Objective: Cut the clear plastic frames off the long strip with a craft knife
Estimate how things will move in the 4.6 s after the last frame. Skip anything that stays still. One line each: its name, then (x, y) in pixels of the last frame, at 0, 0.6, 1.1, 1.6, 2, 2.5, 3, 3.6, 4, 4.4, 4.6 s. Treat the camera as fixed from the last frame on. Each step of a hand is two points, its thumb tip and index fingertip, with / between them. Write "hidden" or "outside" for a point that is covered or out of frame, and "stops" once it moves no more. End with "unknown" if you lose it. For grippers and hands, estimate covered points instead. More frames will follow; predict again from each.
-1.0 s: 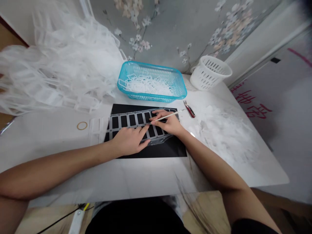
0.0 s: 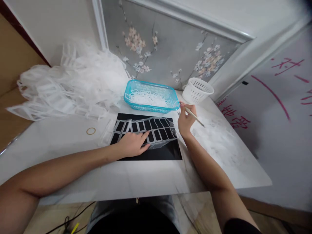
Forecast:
white craft knife: (193, 115) (174, 120) (158, 122) (157, 123) (157, 123) (156, 132) (189, 114) (171, 138) (169, 138) stops
left hand: (149, 143)/(149, 130) (147, 147)/(145, 142) (146, 148)/(145, 143) (145, 147)/(144, 144) (147, 148)/(144, 145) (148, 148)/(145, 143) (147, 148)/(145, 144) (144, 151)/(150, 146) (146, 155)/(150, 146) stops
right hand: (182, 106)/(178, 103) (160, 116)/(161, 116) (145, 128)/(146, 128) (144, 129)/(145, 129) (145, 129)/(145, 129) (145, 131)/(143, 133) (178, 106)/(175, 105) (156, 142)/(157, 141) (155, 142)/(155, 142) stops

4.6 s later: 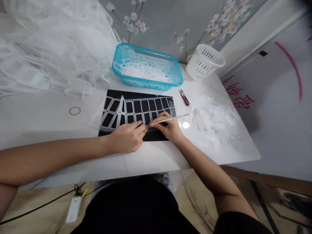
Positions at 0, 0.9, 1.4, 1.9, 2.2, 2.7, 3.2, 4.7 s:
white craft knife: (167, 120) (167, 117) (167, 133) (213, 81) (189, 88) (177, 118) (177, 118) (207, 86)
left hand: (142, 136)/(148, 128) (142, 133)/(148, 127) (142, 133)/(147, 128) (141, 133)/(147, 128) (144, 133)/(155, 124) stops
right hand: (152, 124)/(151, 124) (151, 124)/(151, 123) (153, 123)/(149, 124) (193, 71)/(188, 72) (171, 85)/(170, 85) (161, 123)/(160, 122) (161, 122)/(160, 123) (195, 76)/(189, 75)

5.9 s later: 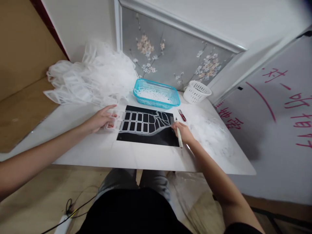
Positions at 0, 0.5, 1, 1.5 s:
white craft knife: hidden (193, 131) (156, 116) (154, 119)
left hand: (117, 119)/(116, 109) (111, 132)/(116, 121) (124, 119)/(126, 114) (132, 129)/(137, 127)

